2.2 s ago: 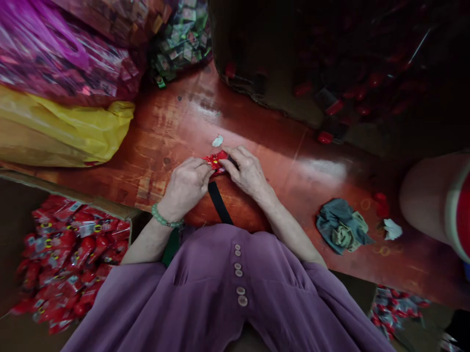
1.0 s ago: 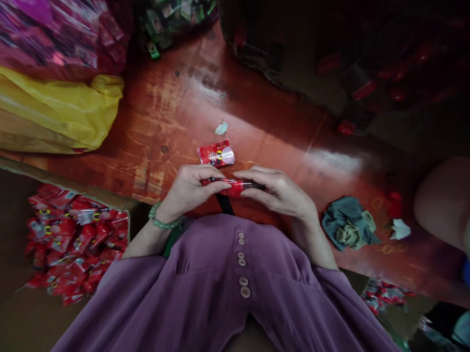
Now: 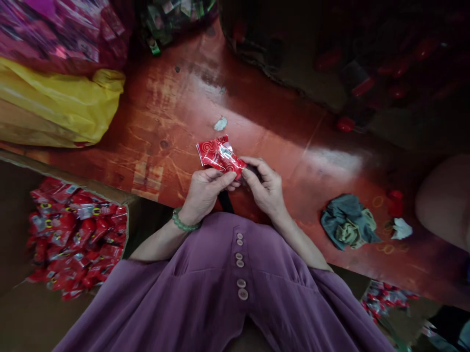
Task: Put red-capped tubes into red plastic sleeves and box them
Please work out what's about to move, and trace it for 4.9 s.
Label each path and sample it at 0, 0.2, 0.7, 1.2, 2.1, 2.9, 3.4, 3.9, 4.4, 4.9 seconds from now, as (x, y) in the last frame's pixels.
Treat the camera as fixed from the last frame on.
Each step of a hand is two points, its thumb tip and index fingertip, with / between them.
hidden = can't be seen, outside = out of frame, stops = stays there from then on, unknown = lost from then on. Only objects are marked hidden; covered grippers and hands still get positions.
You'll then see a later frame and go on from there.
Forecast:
red-capped clear tube: (241, 169) (240, 170) (242, 167) (241, 172) (244, 175) (250, 172) (254, 175) (258, 172) (257, 171) (252, 174)
left hand: (239, 173)/(237, 176) (239, 172)/(235, 174) (235, 164)/(239, 169) (244, 170)/(243, 171) (239, 164)/(239, 170) (240, 166)/(240, 170) (242, 160)/(242, 167) (240, 157)/(240, 163) (241, 155)/(242, 165) (246, 160)/(242, 163)
right hand: (244, 170)/(236, 159) (240, 177)/(234, 162) (246, 169)/(242, 156) (257, 167)/(246, 159) (238, 181)/(241, 158) (242, 180)/(246, 163) (245, 182)/(247, 161) (249, 175)/(252, 152) (245, 177)/(246, 155) (241, 180)/(243, 154)

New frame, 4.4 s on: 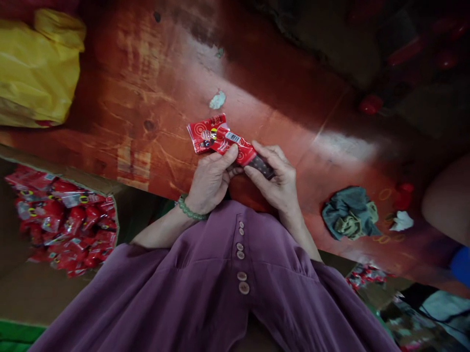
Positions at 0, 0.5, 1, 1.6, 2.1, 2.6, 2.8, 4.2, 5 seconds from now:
red-capped clear tube: (258, 162) (253, 165) (252, 164) (247, 174) (243, 172) (221, 184) (124, 212) hidden hidden
red printed plastic sleeve: (233, 145) (225, 151) (227, 147) (229, 157) (232, 163) (218, 183) (124, 212) hidden hidden
red-capped clear tube: hidden hidden hidden hidden hidden hidden hidden outside (256, 194)
red printed plastic sleeve: hidden hidden hidden hidden hidden hidden hidden (202, 116) (224, 161)
left hand: (241, 142)/(241, 153) (246, 150)/(242, 152) (248, 151)/(244, 159) (242, 166)/(242, 163) (255, 176)/(258, 166) (239, 201)/(245, 186) (158, 212)/(162, 200) (215, 136)/(217, 134) (227, 170)/(225, 167)
right hand: (245, 168)/(246, 142) (240, 172)/(243, 141) (244, 171)/(248, 143) (253, 180)/(251, 168) (250, 185)/(257, 171) (226, 211)/(244, 194) (214, 195)/(226, 184) (281, 2)/outside (257, 190)/(250, 167)

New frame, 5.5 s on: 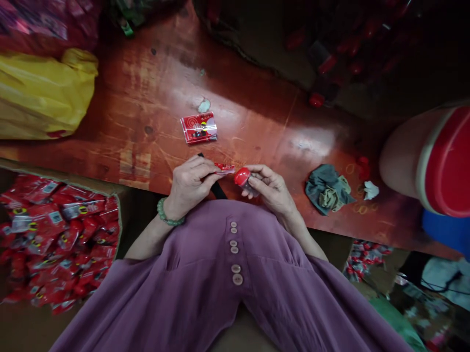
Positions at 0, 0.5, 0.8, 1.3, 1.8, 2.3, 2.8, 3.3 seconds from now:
red-capped clear tube: (247, 180) (256, 186) (262, 188) (263, 187) (257, 192) (255, 192) (257, 172) (243, 163)
red printed plastic sleeve: (223, 169) (229, 196) (237, 195) (234, 188) (240, 191) (241, 193) (238, 165) (223, 147)
left hand: (224, 172)/(224, 174) (237, 191)/(236, 192) (242, 192)/(239, 193) (247, 190)/(241, 190) (248, 189)/(244, 191) (252, 193)/(249, 196) (246, 179)/(246, 169) (239, 154)/(236, 157)
right hand: (248, 179)/(243, 170) (255, 190)/(248, 179) (262, 191)/(255, 180) (264, 192)/(253, 180) (257, 195)/(243, 185) (254, 199)/(241, 186) (256, 172)/(250, 164) (249, 172)/(242, 156)

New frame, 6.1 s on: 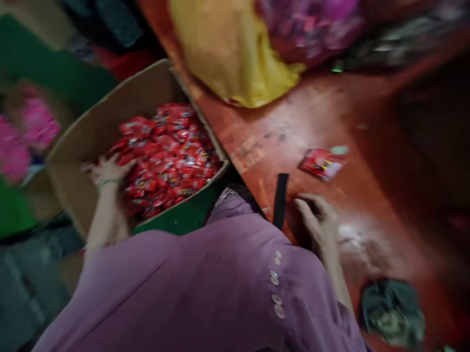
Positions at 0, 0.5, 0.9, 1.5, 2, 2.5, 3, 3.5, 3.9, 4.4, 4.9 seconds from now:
red-capped clear tube: hidden hidden hidden hidden hidden (451, 189) (374, 217) (354, 217) (363, 221) (364, 231) (354, 217)
red printed plastic sleeve: hidden hidden hidden hidden hidden hidden (336, 157) (339, 160) (342, 163) (358, 197) (341, 200)
right hand: (296, 200)/(295, 199) (401, 290)/(397, 278) (394, 316)/(394, 304) (463, 283)/(438, 275) outside (451, 175)/(426, 175) (367, 214)/(372, 198) (351, 216)/(351, 204) (372, 220)/(359, 205) (370, 222)/(359, 201) (357, 210)/(347, 201)

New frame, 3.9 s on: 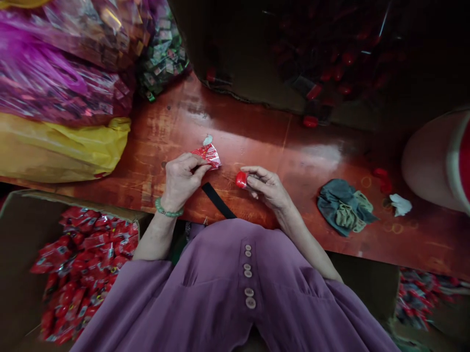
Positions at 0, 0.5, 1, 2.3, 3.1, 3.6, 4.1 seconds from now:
red-capped clear tube: (247, 181) (242, 191) (236, 185) (222, 175) (215, 173) (199, 179) hidden
red printed plastic sleeve: (205, 154) (218, 174) (221, 180) (203, 166) (206, 166) (194, 175) hidden
left hand: (209, 165)/(209, 167) (222, 187)/(225, 184) (224, 192)/(232, 186) (212, 170)/(215, 170) (208, 173)/(218, 174) (196, 181)/(210, 179) unknown
right hand: (245, 178)/(240, 171) (236, 184)/(227, 173) (232, 180)/(226, 177) (226, 182)/(221, 170) (213, 182)/(219, 171) (204, 193)/(214, 185) (218, 189)/(219, 190)

